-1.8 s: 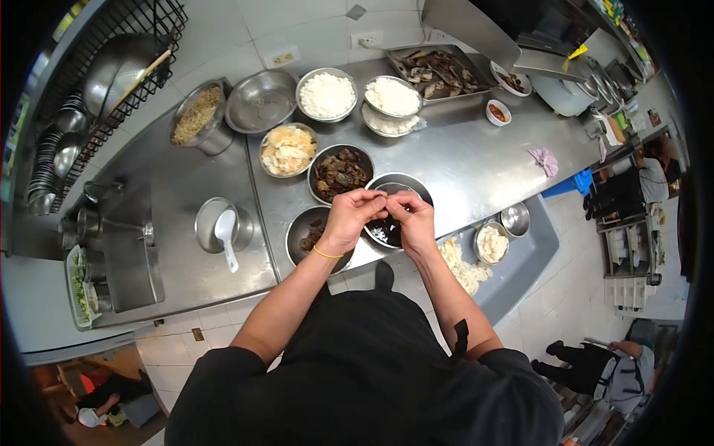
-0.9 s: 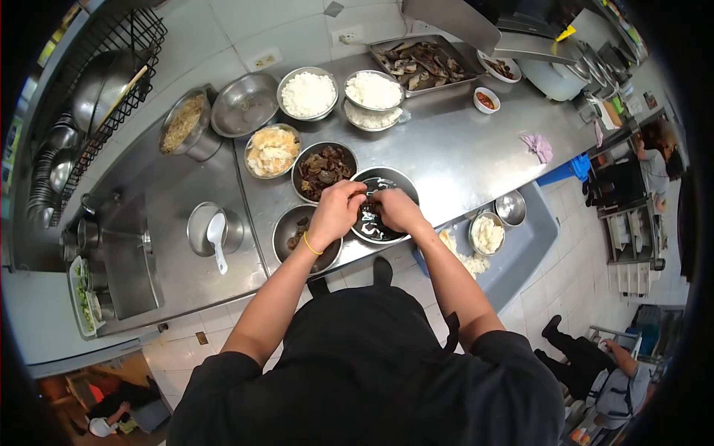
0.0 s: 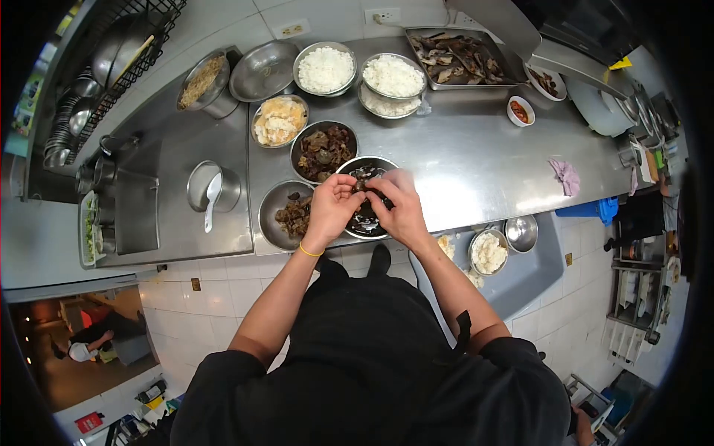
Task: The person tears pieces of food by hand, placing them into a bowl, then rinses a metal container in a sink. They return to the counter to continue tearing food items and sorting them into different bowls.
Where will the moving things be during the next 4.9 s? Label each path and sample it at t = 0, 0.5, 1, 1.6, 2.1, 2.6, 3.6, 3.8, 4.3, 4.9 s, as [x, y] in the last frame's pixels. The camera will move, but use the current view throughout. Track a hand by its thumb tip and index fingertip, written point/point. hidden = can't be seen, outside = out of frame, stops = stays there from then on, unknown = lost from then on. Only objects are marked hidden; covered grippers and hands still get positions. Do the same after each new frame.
dark mushroom piece: [360, 185] [359, 184] [346, 185] [345, 197] [354, 188] hidden hidden hidden hidden hidden
left hand: [362, 191]/[358, 180] [359, 188]/[358, 169] [340, 179]/[345, 170] [339, 192]/[344, 184] [349, 185]/[350, 179] [294, 199]/[294, 188] [320, 176]/[321, 175] [293, 201]/[292, 189] [358, 184]/[363, 176] [348, 199]/[352, 192]
right hand: [375, 189]/[375, 175] [369, 183]/[373, 173] [363, 181]/[362, 173] [346, 196]/[350, 192] [358, 192]/[364, 191] [354, 207]/[353, 205] [363, 201]/[363, 189] [364, 205]/[359, 197] [367, 188]/[369, 183] [358, 200]/[359, 197]

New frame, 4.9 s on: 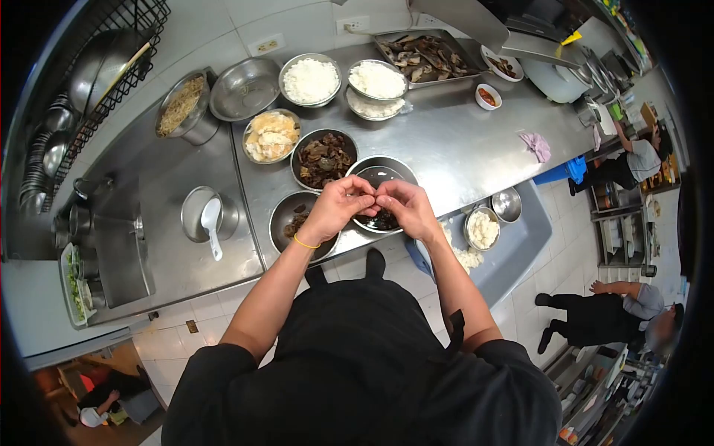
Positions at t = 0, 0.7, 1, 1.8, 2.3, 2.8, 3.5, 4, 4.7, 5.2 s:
dark mushroom piece: hidden hidden hidden hidden hidden hidden hidden [302, 223] [299, 212] [302, 209]
left hand: [372, 195]/[373, 189] [328, 155]/[330, 144] [319, 220]/[316, 213] [301, 158]/[299, 153] [296, 230]/[295, 233] [288, 218]/[285, 212] [299, 213]/[301, 210] [291, 208]/[292, 205] [291, 210]/[294, 202] [296, 208]/[297, 200]
right hand: [378, 196]/[377, 193] [327, 223]/[323, 213] [376, 186]/[377, 183] [309, 218]/[310, 212] [315, 183]/[313, 176] [314, 217]/[307, 212] [325, 150]/[325, 144] [313, 241]/[306, 239] [303, 213]/[299, 208] [306, 215]/[303, 209]

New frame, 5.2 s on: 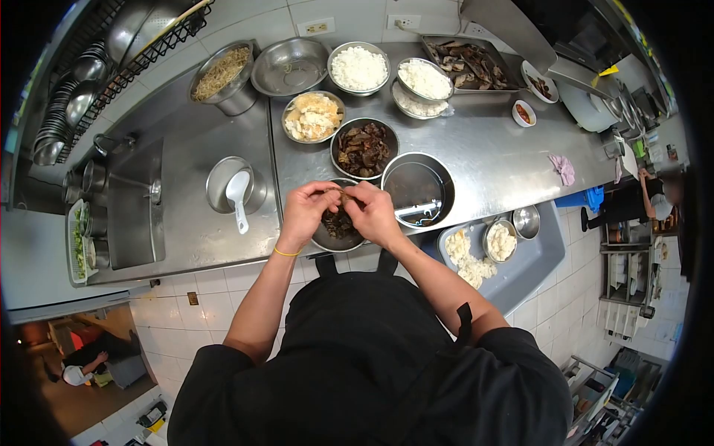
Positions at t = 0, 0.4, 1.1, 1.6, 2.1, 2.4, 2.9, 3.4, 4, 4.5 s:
dark mushroom piece: [341, 193] [345, 155] hidden hidden hidden hidden hidden hidden hidden hidden
left hand: [335, 191]/[337, 183] [344, 155]/[343, 149] [400, 176]/[399, 172] [395, 182]/[400, 174] [407, 177]/[406, 173] [413, 177]/[413, 171] [412, 169]/[412, 168] [408, 172]/[413, 175] [355, 202]/[351, 200] [374, 184]/[376, 190]
right hand: [345, 200]/[342, 194] [346, 230]/[341, 224] [412, 199]/[408, 174] [418, 188]/[413, 174] [420, 185]/[421, 168] [420, 180]/[419, 169] [421, 176]/[421, 164] [420, 172]/[418, 169] [371, 216]/[368, 209] [383, 191]/[383, 196]

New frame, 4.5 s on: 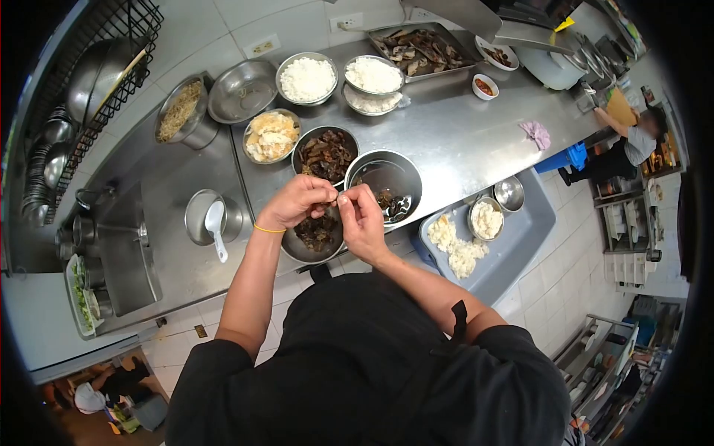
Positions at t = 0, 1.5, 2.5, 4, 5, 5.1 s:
steel pot of dark soaking liquid: [384, 187] [385, 189] [373, 203] [171, 244] stops
shallow steel bowl of mushroom scraps: [314, 229] [314, 229] [256, 239] [225, 271] stops
deep steel bowl of mushrooms: [326, 156] [326, 156] [326, 156] [327, 155] [227, 201] [231, 213]
small cylindrical steel container: [212, 217] [206, 216] [188, 164] stops
white plastic rice paddle: [215, 226] [215, 227] [197, 163] stops
left hand: [332, 191]/[335, 197] [173, 219]/[167, 223] [236, 253]/[230, 251] [159, 262]/[160, 266] [129, 231]/[130, 223] [131, 242]/[133, 229]
right hand: [342, 197]/[343, 201] [413, 177]/[425, 183] [401, 197]/[405, 202] [352, 157]/[370, 144] [237, 204]/[243, 210] [230, 208]/[243, 205]

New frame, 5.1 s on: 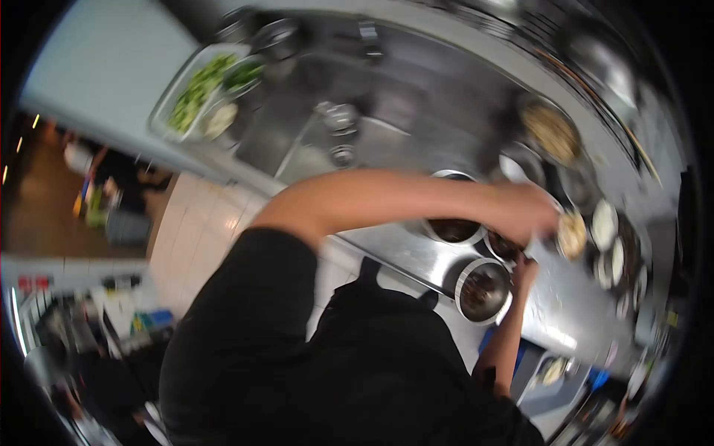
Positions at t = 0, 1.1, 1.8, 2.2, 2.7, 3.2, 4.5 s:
deep steel bowl of mushrooms: [503, 243] [512, 231] stops
white plastic rice paddle: [518, 175] [518, 175] [518, 175] [518, 175] [518, 175] [518, 175] [541, 222]
dark mushroom piece: hidden hidden [497, 228] [512, 266] [510, 274] hidden hidden
left hand: [536, 237]/[544, 227] [492, 210]/[494, 203] [495, 222]/[494, 221] [511, 264]/[510, 260] [507, 268]/[506, 267] [452, 223]/[460, 209] [481, 195]/[473, 195]
right hand: [517, 247]/[520, 252] [462, 208]/[466, 201] [499, 238]/[500, 225] [510, 272]/[510, 269] [515, 280]/[516, 276] [487, 290]/[489, 287] [543, 255]/[550, 254]

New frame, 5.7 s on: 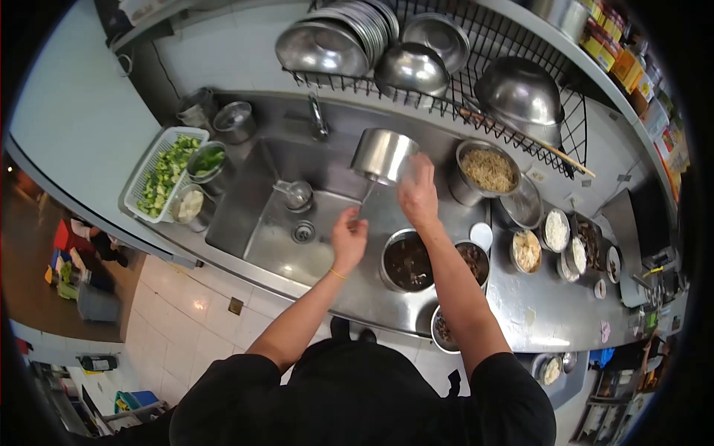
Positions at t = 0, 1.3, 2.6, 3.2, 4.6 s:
small cylindrical steel container: [384, 156] hidden [280, 222] [287, 213] [325, 162]
right hand: [403, 177]/[407, 176] [385, 260]/[385, 252] [338, 170]/[337, 170] [331, 166]/[329, 174] [323, 168]/[331, 165]

